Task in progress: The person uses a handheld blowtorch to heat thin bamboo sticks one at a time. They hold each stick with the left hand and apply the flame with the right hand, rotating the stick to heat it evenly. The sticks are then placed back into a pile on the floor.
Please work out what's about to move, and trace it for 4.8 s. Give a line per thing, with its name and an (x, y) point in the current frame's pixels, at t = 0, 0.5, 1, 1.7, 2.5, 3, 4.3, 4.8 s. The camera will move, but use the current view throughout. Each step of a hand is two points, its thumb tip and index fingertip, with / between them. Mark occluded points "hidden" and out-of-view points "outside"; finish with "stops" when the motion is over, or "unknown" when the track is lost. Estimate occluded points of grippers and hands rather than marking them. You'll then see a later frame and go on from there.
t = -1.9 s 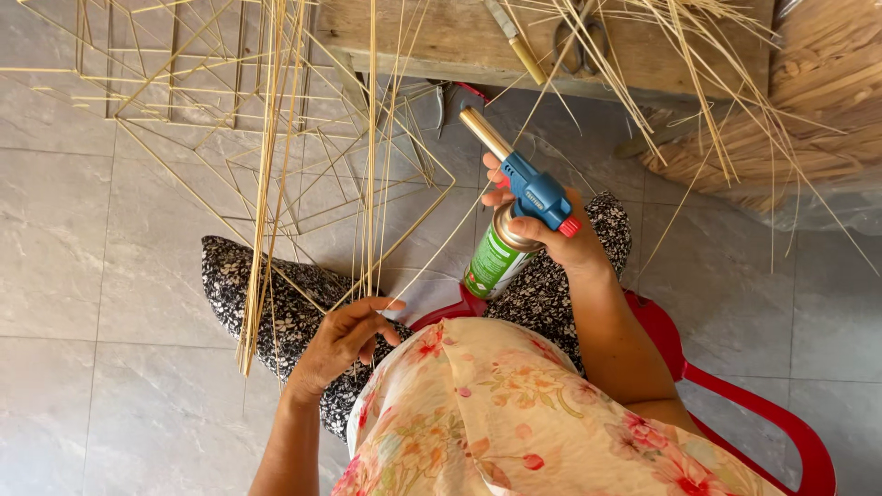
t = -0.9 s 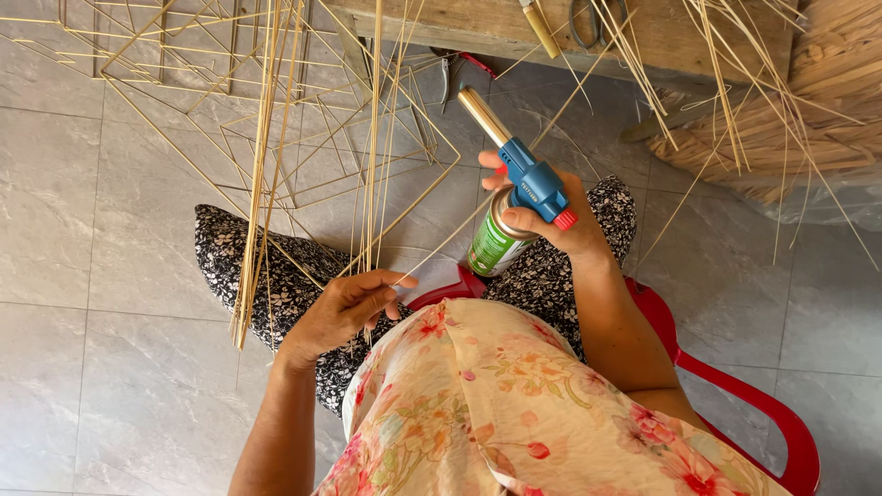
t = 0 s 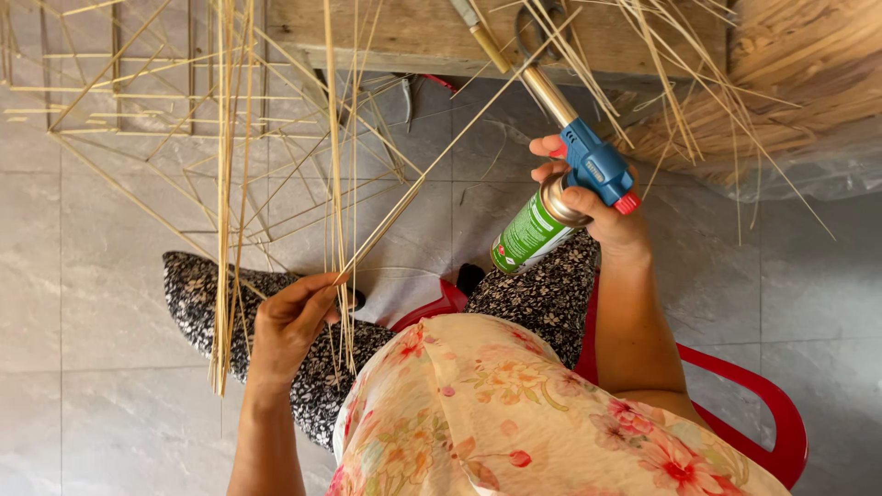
blue blowtorch on green gas canister: (568, 190) (594, 170) (569, 190) (529, 221) (481, 257) (469, 244) (460, 235) (465, 243)
thin bamboo stick: (452, 145) (448, 153) (443, 152) (429, 155) (419, 140) (415, 132) (382, 155) (375, 153)
left hand: (330, 292)/(340, 276) (322, 304)/(330, 284) (322, 303)/(329, 285) (323, 292)/(331, 275) (335, 265)/(344, 252) (359, 241)/(368, 232) (334, 262)/(341, 251) (329, 257)/(337, 246)
right hand: (567, 192)/(557, 141) (596, 169)/(587, 119) (570, 191)/(554, 143) (527, 233)/(505, 182) (479, 281)/(450, 231) (465, 261)/(440, 204) (457, 251)/(428, 195) (462, 260)/(435, 210)

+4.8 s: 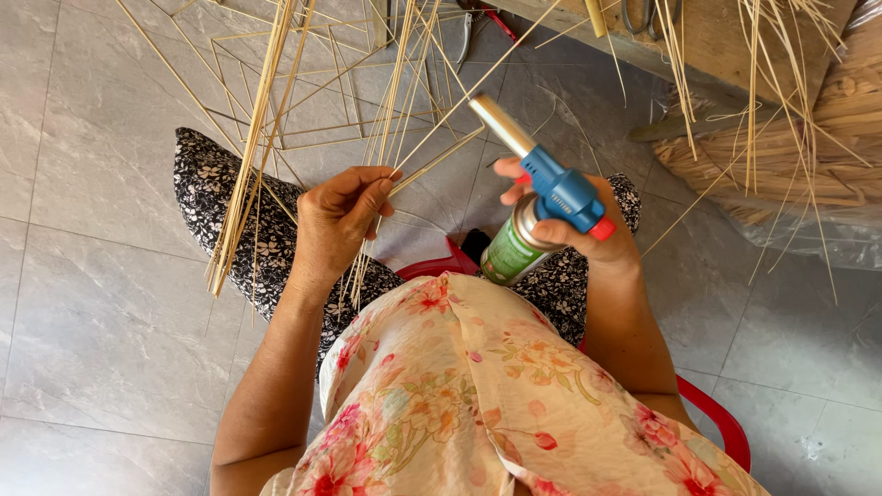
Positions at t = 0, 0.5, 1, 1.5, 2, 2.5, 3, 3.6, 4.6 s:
blue blowtorch on green gas canister: (543, 215) (541, 223) (537, 181) (535, 223) (557, 195) (546, 199) (520, 196) (532, 216) (508, 197)
thin bamboo stick: (474, 87) (487, 85) (531, 102) (465, 88) (471, 87) (478, 91) (543, 98) (471, 84) (518, 91)
left hand: (386, 183)/(395, 174) (398, 183)/(408, 172) (419, 200)/(429, 189) (387, 186)/(396, 176) (387, 184)/(396, 175) (395, 189)/(405, 177) (441, 200)/(452, 187) (411, 173)/(422, 170) (440, 189)/(448, 184)
right hand: (536, 232)/(520, 171) (537, 244)/(519, 172) (528, 195)/(518, 135) (526, 248)/(504, 179) (549, 210)/(538, 151) (540, 212)/(527, 156) (514, 209)/(500, 141) (523, 240)/(503, 170) (501, 211)/(484, 148)

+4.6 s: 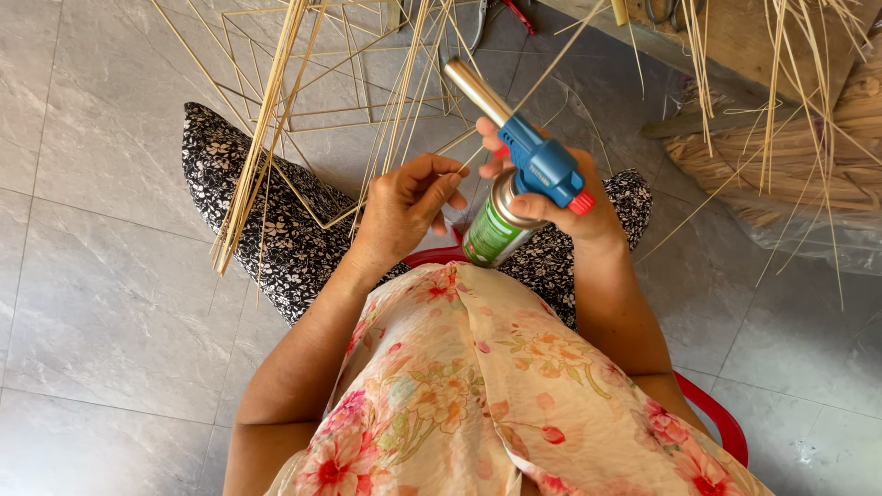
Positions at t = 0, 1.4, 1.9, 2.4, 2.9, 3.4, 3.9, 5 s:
blue blowtorch on green gas canister: (522, 192) (571, 195) (595, 203) (606, 208) (609, 210) (607, 209) (611, 208) (684, 143)
thin bamboo stick: (537, 83) (289, 68) (284, 92) hidden hidden hidden hidden hidden
thin bamboo stick: hidden hidden hidden hidden (402, 113) (396, 109) (385, 82) (492, 107)
left hand: (451, 179)/(460, 175) (268, 182)/(278, 171) (241, 239)/(243, 237) (335, 166)/(335, 159) (410, 115)/(394, 115) (394, 111)/(388, 116) (338, 182)/(344, 177) (330, 252)/(339, 237)
right hand: (515, 205)/(500, 140) (561, 206)/(554, 147) (586, 210)/(583, 154) (602, 213)/(601, 157) (604, 217)/(601, 163) (602, 215)/(600, 160) (604, 214)/(603, 161) (680, 141)/(682, 86)

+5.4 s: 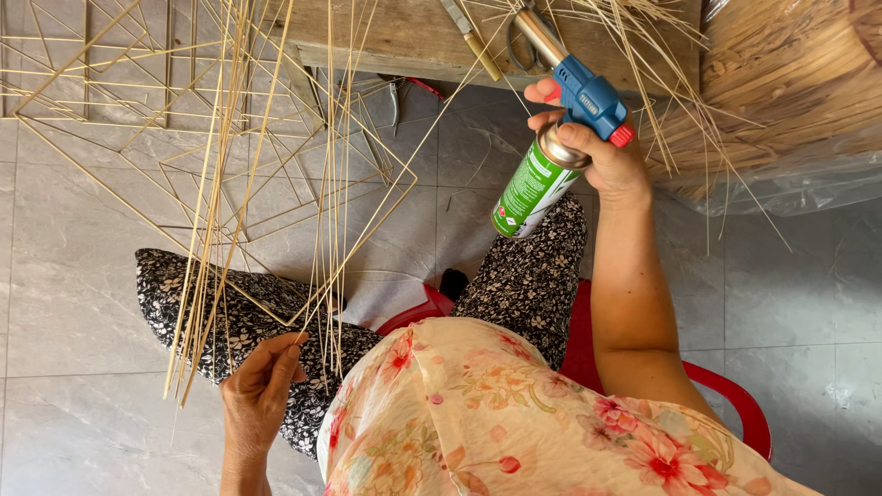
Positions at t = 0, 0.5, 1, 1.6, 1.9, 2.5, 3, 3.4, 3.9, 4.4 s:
blue blowtorch on green gas canister: (566, 136) (558, 154) (529, 193) (497, 230) (491, 232) (478, 244) (480, 232) (483, 234) (441, 257) (459, 225)
thin bamboo stick: (405, 171) (406, 166) (399, 174) (386, 171) (389, 168) (386, 166) (384, 160) (391, 159) (425, 146) (434, 165)
left hand: (292, 351)/(297, 337) (295, 346)/(300, 334) (297, 343)/(301, 329) (294, 325)/(298, 310) (294, 322)/(298, 308) (297, 312)/(303, 301) (305, 300)/(309, 288) (309, 299)/(313, 286) (364, 258)/(371, 251) (357, 284)/(360, 273)
right hand: (560, 131)/(552, 87) (553, 154)/(539, 108) (523, 201)/(503, 154) (491, 249)/(465, 201) (486, 249)/(458, 202) (473, 264)/(441, 217) (474, 251)/(448, 204) (480, 247)/(455, 200) (438, 278)/(409, 219) (451, 239)/(429, 192)

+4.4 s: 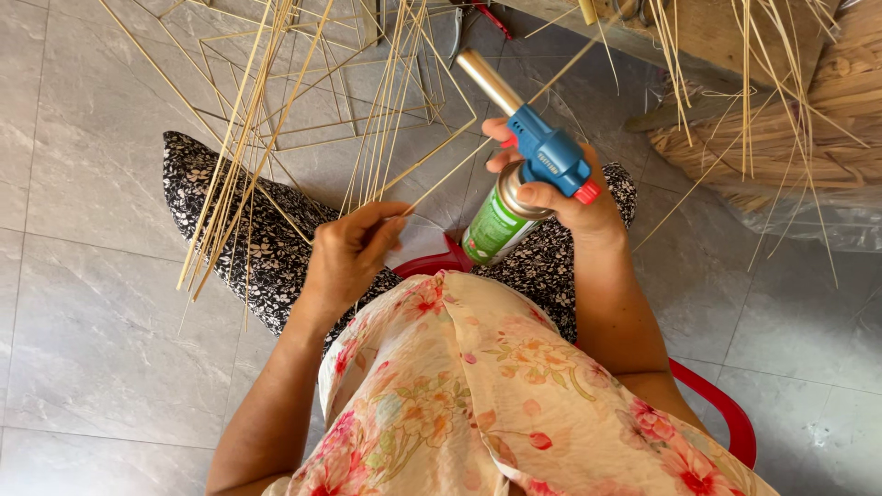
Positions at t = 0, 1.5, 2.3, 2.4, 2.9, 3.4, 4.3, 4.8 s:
blue blowtorch on green gas canister: (529, 183) (506, 209) (516, 241) (524, 233) (536, 201) (531, 169) (547, 206) (566, 198)
thin bamboo stick: (517, 110) (523, 111) (448, 110) (450, 109) (472, 111) (513, 114) (463, 104) (298, 118)
left hand: (402, 221)/(406, 209) (435, 208)/(445, 195) (384, 203)/(391, 195) (385, 204)/(392, 196) (401, 210)/(407, 201) (404, 214)/(411, 207) (385, 189)/(392, 186) (270, 203)/(278, 198)
right hand: (518, 196)/(505, 139) (502, 227)/(483, 160) (513, 266)/(483, 206) (519, 254)/(491, 192) (530, 217)/(516, 148) (524, 180)/(513, 112) (538, 224)/(525, 163) (563, 208)/(555, 144)

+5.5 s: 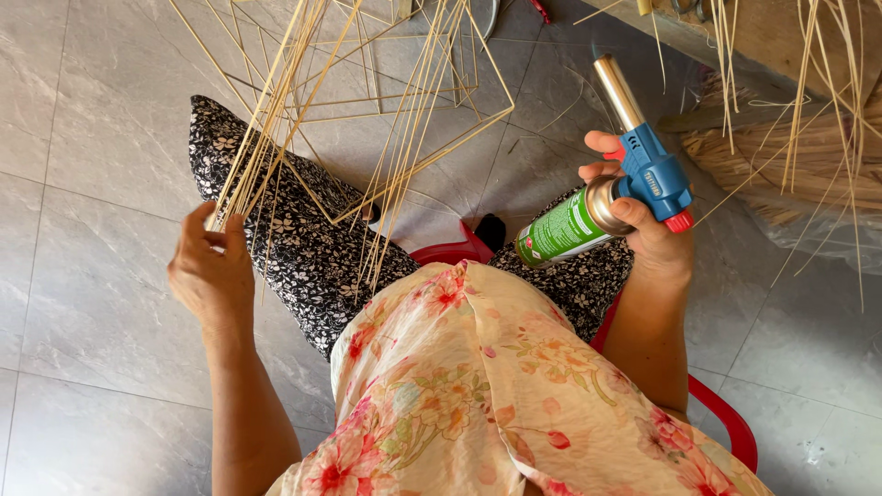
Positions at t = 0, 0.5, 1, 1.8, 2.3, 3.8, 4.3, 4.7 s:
blue blowtorch on green gas canister: (613, 198) (615, 208) (612, 210) (610, 208) (610, 204) (665, 172) (703, 143) (686, 148)
thin bamboo stick: hidden hidden (396, 100) (354, 130) hidden (458, 92) (474, 99) (477, 93)
left hand: (230, 213)/(217, 209) (388, 149)/(379, 139) (372, 145)/(369, 142) (307, 180)/(304, 178) (180, 246)/(180, 243) (283, 223)/(276, 204) stops
right hand: (617, 206)/(614, 140) (617, 213)/(615, 151) (612, 214)/(614, 154) (608, 213)/(610, 153) (610, 209)/(612, 149) (666, 173)/(671, 111) (716, 131)/(725, 79) (691, 143)/(696, 87)

